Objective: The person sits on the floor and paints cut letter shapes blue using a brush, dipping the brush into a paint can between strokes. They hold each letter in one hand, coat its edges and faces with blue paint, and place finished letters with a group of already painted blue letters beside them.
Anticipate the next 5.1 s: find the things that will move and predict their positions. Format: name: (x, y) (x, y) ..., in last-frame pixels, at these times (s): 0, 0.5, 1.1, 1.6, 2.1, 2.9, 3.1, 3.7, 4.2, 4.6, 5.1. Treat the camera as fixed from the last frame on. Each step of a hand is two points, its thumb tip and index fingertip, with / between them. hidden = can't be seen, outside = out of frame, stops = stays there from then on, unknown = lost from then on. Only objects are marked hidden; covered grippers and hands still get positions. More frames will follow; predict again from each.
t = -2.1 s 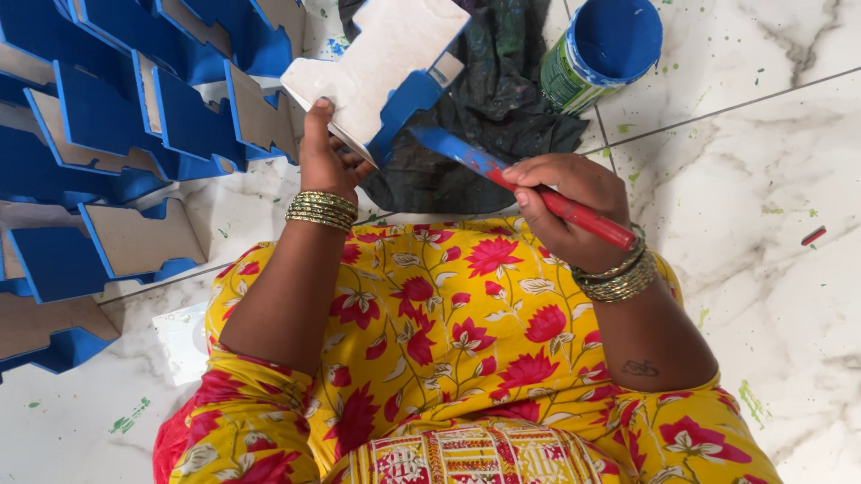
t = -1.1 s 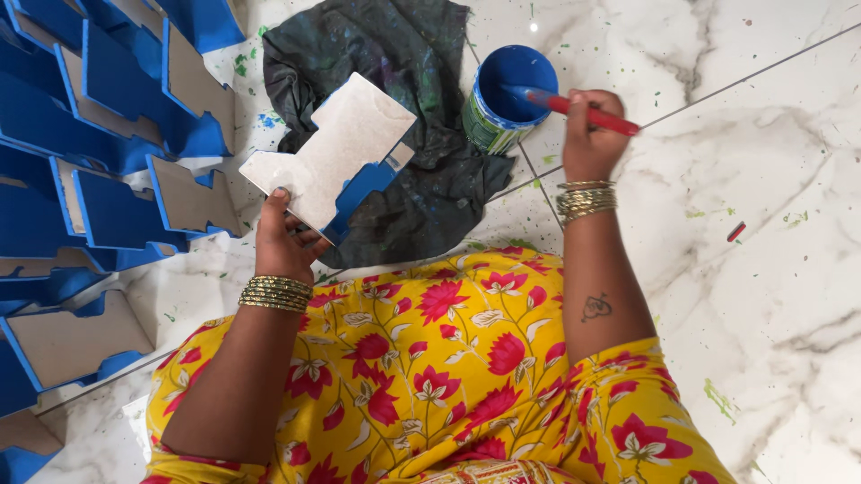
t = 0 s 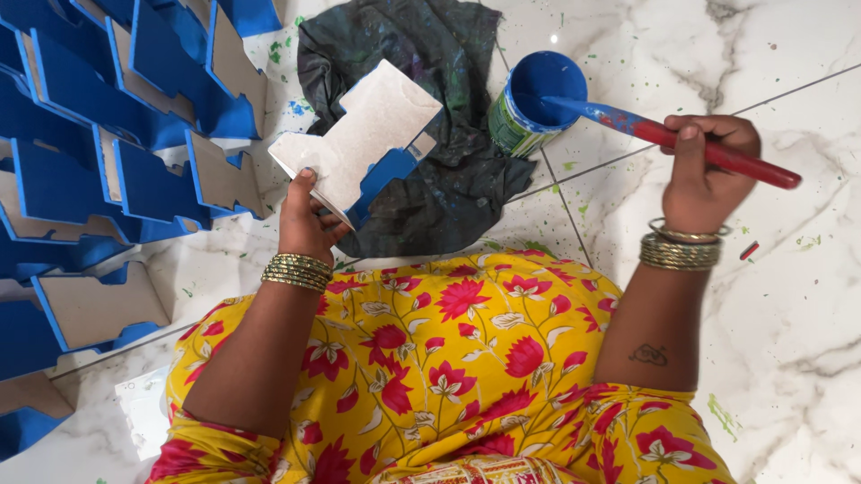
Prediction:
blue and white wooden cutout piece: (363, 142) (363, 141) (386, 144) (389, 149) (382, 147) (363, 137) (369, 142) (358, 138) (368, 143) stops
red-handled paintbrush: (669, 138) (701, 163) (531, 189) (527, 199) (515, 209) (534, 219) (522, 213) (511, 199) (510, 203) (512, 208) (516, 213)
left hand: (306, 170)/(322, 177) (306, 171)/(323, 177) (322, 172)/(344, 180) (318, 174)/(349, 185) (313, 174)/(342, 179) (299, 170)/(331, 176) (304, 172)/(335, 180) (296, 168)/(323, 173) stops
right hand: (688, 126)/(695, 126) (713, 151)/(725, 153) (525, 184)/(529, 179) (514, 190)/(519, 186) (503, 203)/(508, 199) (527, 218)/(534, 214) (515, 213)/(522, 208) (512, 203)/(518, 199) (506, 205)/(512, 200) (507, 210)/(513, 205) (517, 212)/(522, 207)

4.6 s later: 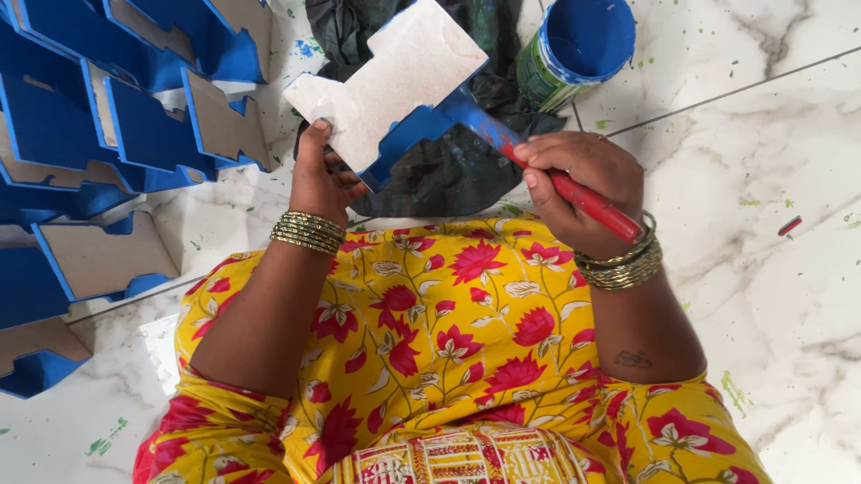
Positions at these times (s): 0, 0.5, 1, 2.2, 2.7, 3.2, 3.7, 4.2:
red-handled paintbrush: (541, 165) (545, 172) (662, 72) (692, 74) (692, 83) (705, 77) (700, 80) (668, 102)
right hand: (535, 168)/(543, 163) (546, 170)/(552, 165) (678, 73)/(688, 67) (764, 66)/(754, 66) (757, 64)/(752, 67) (776, 66)/(771, 70) (768, 67)/(765, 69) (737, 86)/(737, 85)

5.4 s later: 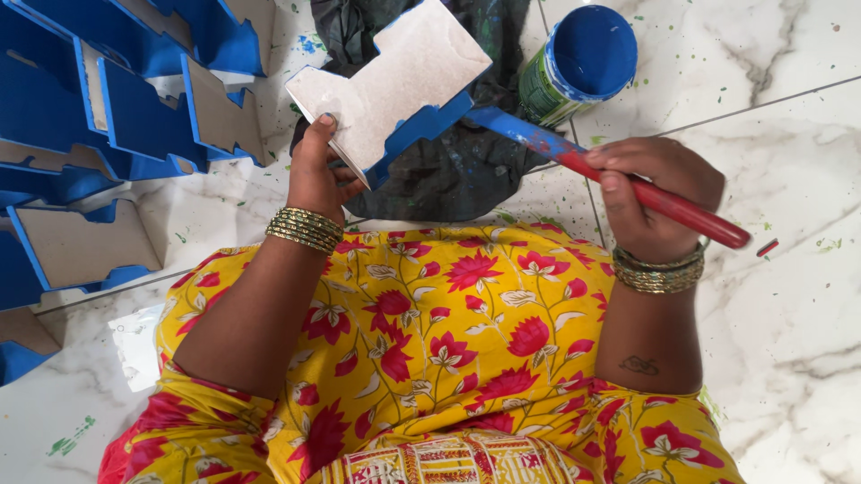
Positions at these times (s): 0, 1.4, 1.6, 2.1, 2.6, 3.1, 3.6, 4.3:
blue and white wooden cutout piece: (393, 90) (407, 96) (389, 88) (405, 98) (383, 87) (413, 105) (390, 97) (384, 84)
red-handled paintbrush: (605, 175) (560, 170) (571, 182) (557, 209) (544, 208) (554, 169) (593, 206) (578, 190)
left hand: (326, 119)/(343, 124) (333, 125)/(353, 133) (319, 115)/(340, 123) (333, 123)/(355, 130) (312, 109)/(346, 121) (333, 121)/(369, 141) (318, 114)/(356, 131) (317, 113)/(353, 126)
right hand: (601, 163)/(606, 164) (540, 167)/(551, 161) (573, 184)/(581, 181) (545, 213)/(558, 207) (548, 219)/(556, 212) (533, 166)/(544, 161) (579, 199)/(594, 198) (573, 195)/(583, 194)

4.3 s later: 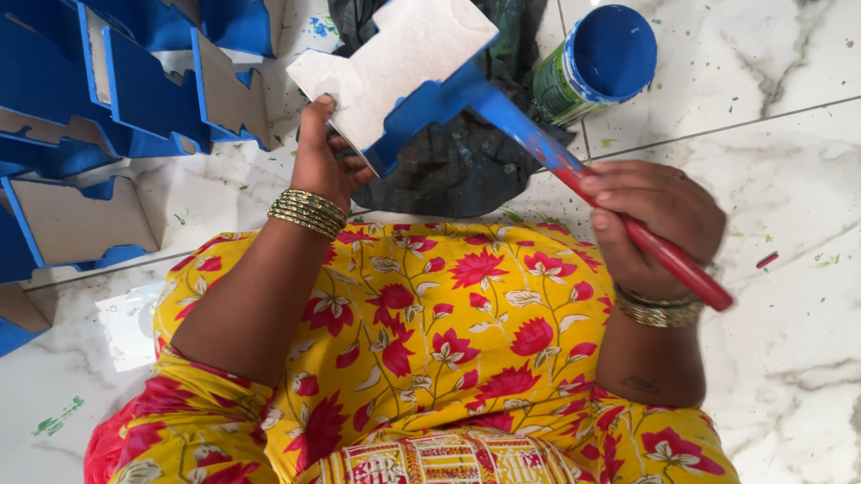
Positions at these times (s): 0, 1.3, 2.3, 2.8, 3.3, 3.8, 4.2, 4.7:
blue and white wooden cutout piece: (396, 73) (398, 77) (419, 82) (431, 53) (446, 38) outside outside outside
red-handled paintbrush: (592, 191) (549, 217) (520, 208) (500, 204) (491, 197) (493, 233) (632, 204) (524, 257)
left hand: (326, 98)/(361, 114) (329, 96)/(356, 111) (344, 101)/(365, 112) (342, 75)/(373, 72) (351, 44)/(387, 46) (312, 24)/(372, 7) (251, 36)/outside (226, 58)/(322, 19)
right hand: (587, 195)/(597, 195) (547, 226)/(554, 220) (517, 220)/(522, 214) (485, 217)/(489, 212) (478, 216)/(480, 209) (498, 272)/(501, 267) (676, 288)/(703, 255) (560, 301)/(576, 282)

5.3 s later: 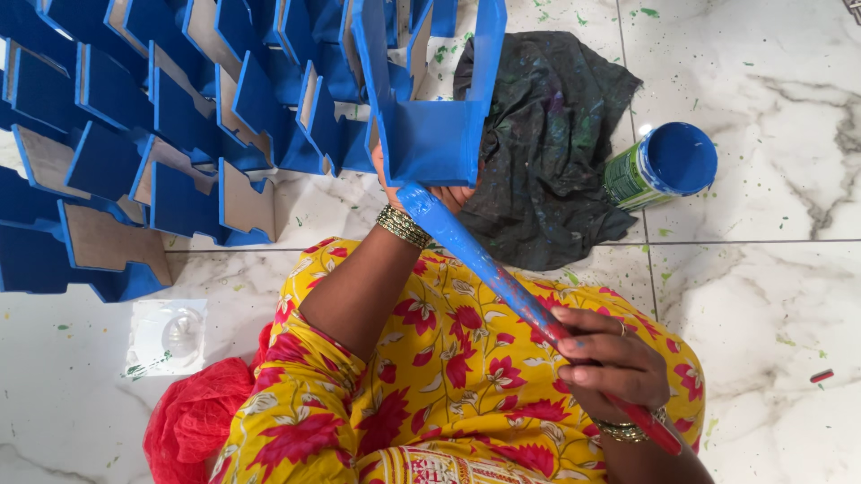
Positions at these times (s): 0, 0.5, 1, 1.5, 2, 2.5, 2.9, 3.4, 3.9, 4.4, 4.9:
blue and white wooden cutout piece: (428, 101) (438, 94) (438, 90) (466, 85) (470, 91) (508, 112) stops
red-handled paintbrush: (541, 319) (534, 306) (544, 302) (627, 282) (628, 247) (612, 251) (614, 247) (606, 251) (611, 256) stops
left hand: (382, 126)/(451, 120) (381, 131)/(444, 117) (380, 132)/(442, 119) (401, 131)/(445, 115) (404, 134)/(452, 131) (428, 145)/(473, 147) (425, 145)/(468, 148) (429, 147)/(470, 153) (428, 148)/(467, 153) (427, 148)/(462, 157) (427, 149)/(458, 159)
right hand: (555, 365)/(576, 369) (543, 349)/(552, 363) (549, 348)/(556, 360) (677, 386)/(695, 344) (666, 318)/(674, 291) (673, 298)/(666, 276) (671, 295)/(670, 274) (656, 300)/(656, 277) (664, 305)/(664, 281) stops

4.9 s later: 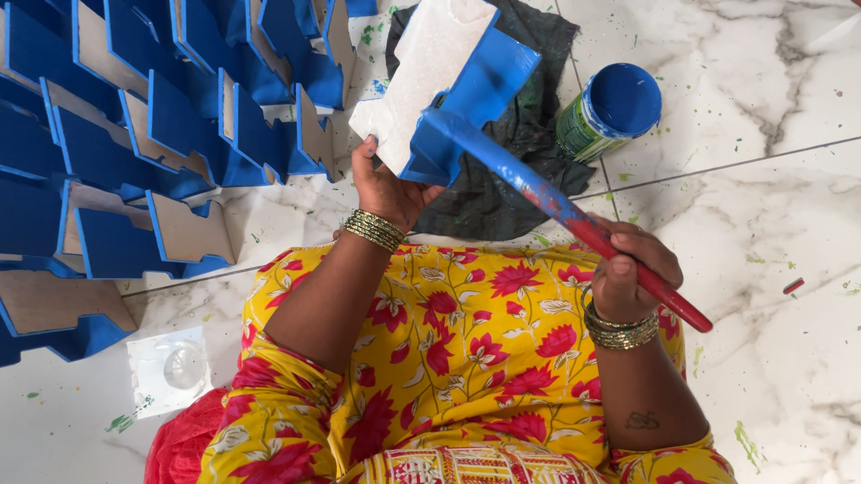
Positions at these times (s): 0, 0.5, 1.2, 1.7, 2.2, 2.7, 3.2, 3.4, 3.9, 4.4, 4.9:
red-handled paintbrush: (568, 216) (593, 211) (611, 182) (611, 186) (617, 189) (610, 189) (622, 176) (619, 181) (616, 171) (628, 168) (638, 163)
right hand: (622, 256)/(623, 233) (656, 262)/(658, 237) (665, 225)/(662, 206) (670, 230)/(666, 209) (680, 246)/(679, 221) (679, 241)/(675, 216) (680, 220)/(674, 201) (683, 232)/(677, 209) (683, 223)/(675, 204) (686, 211)/(678, 195) (698, 213)/(687, 196)

